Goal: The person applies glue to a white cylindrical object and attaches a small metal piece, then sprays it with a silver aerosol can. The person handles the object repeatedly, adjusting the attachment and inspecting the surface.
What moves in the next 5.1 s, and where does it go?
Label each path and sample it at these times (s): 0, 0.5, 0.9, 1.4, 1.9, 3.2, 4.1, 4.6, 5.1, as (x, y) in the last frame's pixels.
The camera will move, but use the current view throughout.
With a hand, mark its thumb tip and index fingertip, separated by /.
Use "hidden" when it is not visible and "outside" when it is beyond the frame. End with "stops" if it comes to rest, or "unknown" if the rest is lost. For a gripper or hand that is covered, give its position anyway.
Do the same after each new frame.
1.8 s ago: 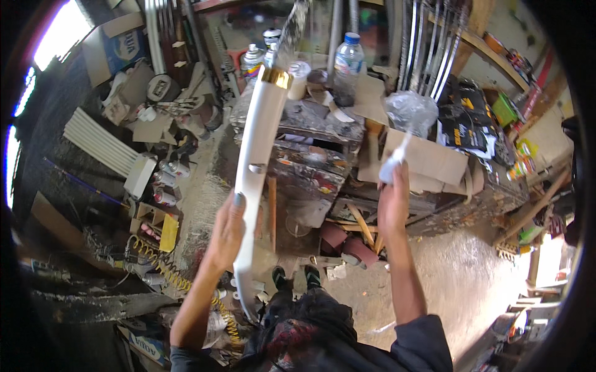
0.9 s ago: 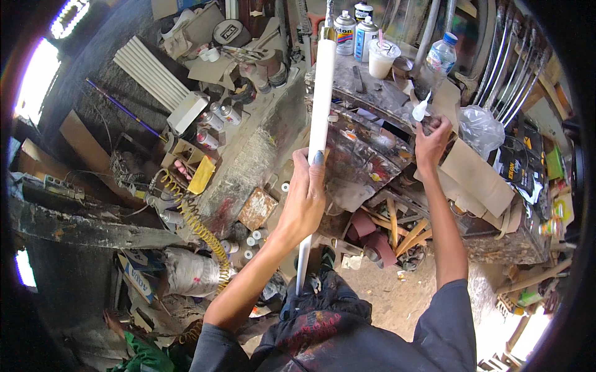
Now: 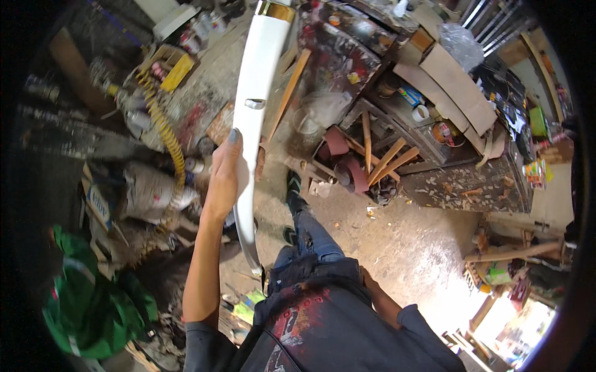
sword in white scabbard with gold collar: (250, 113) (265, 229) (282, 259) (278, 249) (274, 190) (337, 126) (404, 79) (396, 52) (387, 34)
left hand: (231, 136)/(260, 150) (258, 233)/(270, 240) (283, 254)/(285, 262) (273, 250)/(282, 257) (269, 213)/(274, 216) (333, 137)/(321, 143) (388, 59)/(378, 63) (377, 37)/(368, 45) (359, 21)/(350, 25)
right hand: (358, 266)/(352, 270) (391, 258)/(388, 259) (402, 237)/(397, 238) (381, 273)/(378, 273) (420, 142)/(420, 140) (422, 125)/(426, 125) (423, 109)/(430, 98) (425, 90)/(427, 83) (388, 75)/(387, 51)

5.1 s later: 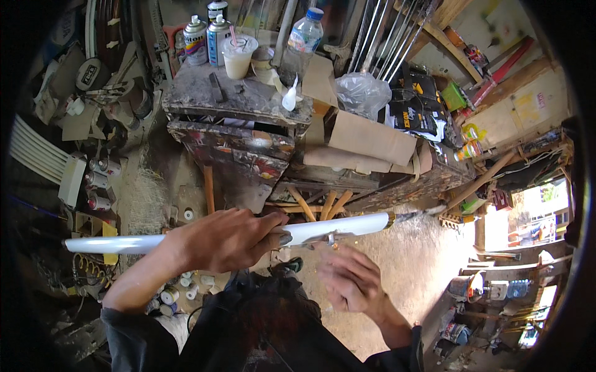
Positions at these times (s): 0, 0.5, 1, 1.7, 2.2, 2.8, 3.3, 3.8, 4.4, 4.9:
sword in white scabbard with gold collar: (309, 232) (313, 216) (323, 213) (383, 190) (371, 178) (346, 184) (336, 182) (378, 226) (235, 181) (287, 194)
left hand: (277, 240)/(267, 233) (281, 239)/(274, 223) (287, 236)/(279, 222) (343, 241)/(333, 212) (334, 227)/(314, 211) (310, 216)/(303, 204) (301, 207)/(302, 203) (310, 222)/(323, 267) (207, 211)/(224, 236) (264, 225)/(270, 236)
right hand: (328, 280)/(321, 267) (307, 251)/(326, 213) (433, 224)/(375, 210) (398, 248)/(416, 215) (440, 192)/(391, 185) (335, 220)/(344, 195) (368, 214)/(374, 235) (459, 217)/(435, 149) (338, 215)/(336, 211) (335, 174)/(340, 171)

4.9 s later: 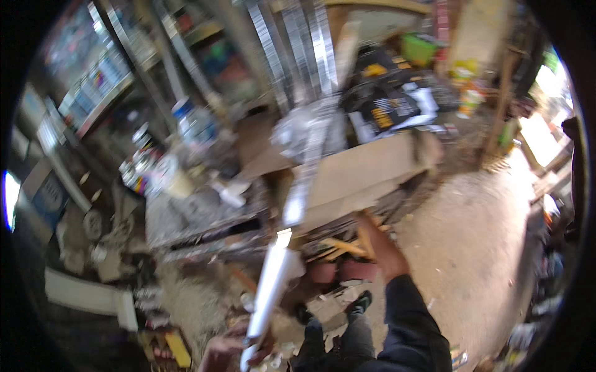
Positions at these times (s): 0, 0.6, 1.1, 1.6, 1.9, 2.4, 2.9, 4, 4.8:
sword in white scabbard with gold collar: (265, 299) (289, 294) (322, 293) (327, 338) (315, 343) (311, 356) (302, 367) (314, 338) (293, 338)
left hand: (246, 342)/(266, 341) (271, 317)/(289, 326) (304, 317)/(304, 322) (302, 342)/(308, 339) (292, 348)/(290, 352) outside/(284, 359) outside/(286, 368) (289, 364)/(297, 365) (277, 368)/(275, 342)
right hand: (351, 207)/(356, 201) (358, 198)/(363, 198) (408, 256)/(405, 255) (348, 341)/(346, 339) (337, 347)/(338, 346) (347, 358)/(326, 357) outside/(324, 366) (311, 371)/(315, 350) (306, 371)/(294, 350)

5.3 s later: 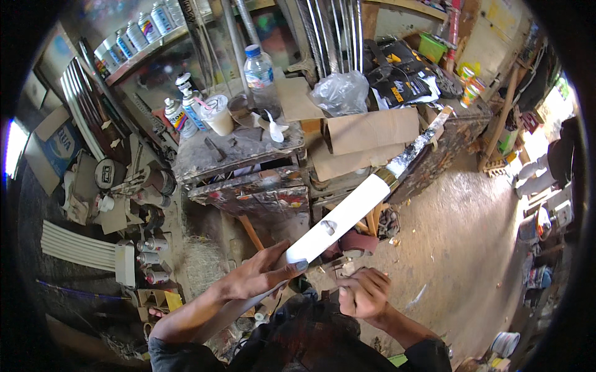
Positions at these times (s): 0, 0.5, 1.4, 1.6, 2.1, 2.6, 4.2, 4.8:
sword in white scabbard with gold collar: (317, 240) (289, 223) (295, 209) (307, 211) (321, 235) (324, 243) (331, 253) (330, 253)
small white glue bottle: (276, 131) (276, 131) (325, 240) (391, 259) (414, 208) (416, 210) (422, 225) (423, 224)
left hand: (304, 269)/(298, 252) (267, 247)/(282, 241) (273, 224)/(279, 234) (282, 221)/(291, 228) (300, 245)/(305, 248) (302, 252)/(304, 263) (312, 262)/(301, 271) (311, 262)/(302, 271)
right hand: (330, 288)/(333, 261) (311, 240)/(303, 226) (326, 246)/(323, 234) (397, 272)/(390, 250) (427, 202)/(403, 196) (423, 196)/(403, 199) (431, 211)/(410, 212) (431, 210)/(410, 211)

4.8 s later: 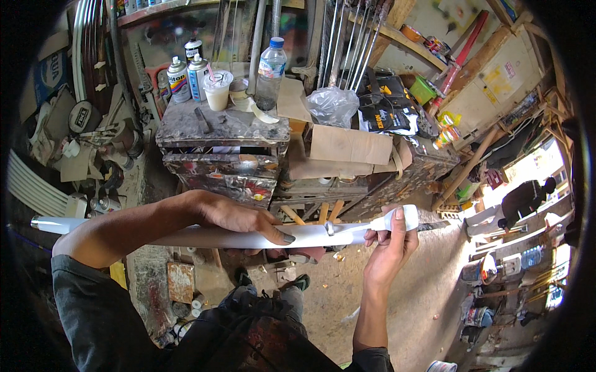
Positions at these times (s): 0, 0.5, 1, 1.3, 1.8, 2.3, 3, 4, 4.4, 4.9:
sword in white scabbard with gold collar: (307, 236) (310, 239) (301, 251) (292, 281) (297, 295) (288, 288) (257, 257) (259, 112) (335, 166) (338, 171)
small white glue bottle: (396, 219) (401, 226) (458, 291) (481, 318) (481, 312) (457, 276) (308, 142) (272, 123) (261, 117) (261, 117)
left hand: (292, 239)/(274, 251) (296, 245)/(275, 252) (266, 275)/(264, 253) (250, 309)/(255, 280) (238, 321)/(248, 273) (230, 317)/(236, 271) (216, 298)/(229, 256) (226, 111)/(256, 152) (321, 163)/(311, 185) (335, 176)/(321, 180)
right hand: (404, 210)/(384, 210) (412, 216)/(393, 213) (466, 300)/(469, 271) (485, 331)/(495, 308) (487, 326)/(497, 308) (461, 278)/(464, 265) (314, 142)/(315, 134) (266, 158)/(272, 157) (322, 201)/(327, 196) (320, 181)/(325, 177)

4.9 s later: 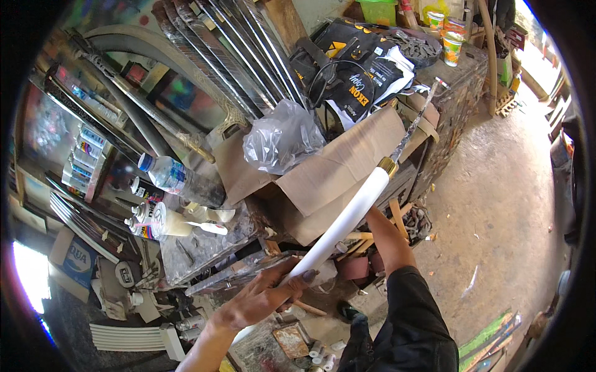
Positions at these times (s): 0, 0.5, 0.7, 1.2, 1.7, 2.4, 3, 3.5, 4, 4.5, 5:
sword in white scabbard with gold collar: (321, 249) (328, 245) (330, 256) (335, 330) outside outside outside (257, 361) (246, 358) (264, 359) (256, 363)
left hand: (308, 276)/(309, 268) (319, 268)/(315, 264) (304, 278)/(308, 286) (309, 340)/(309, 341) outside outside outside/(267, 370) (243, 371)/(247, 350) outside/(247, 359) (239, 369)/(252, 355) outside/(249, 355)
right hand: (358, 194)/(361, 184) (360, 185)/(364, 178) (388, 208)/(390, 207) (469, 323)/(470, 321) outside outside outside outside/(281, 347) outside/(257, 370) outside outside

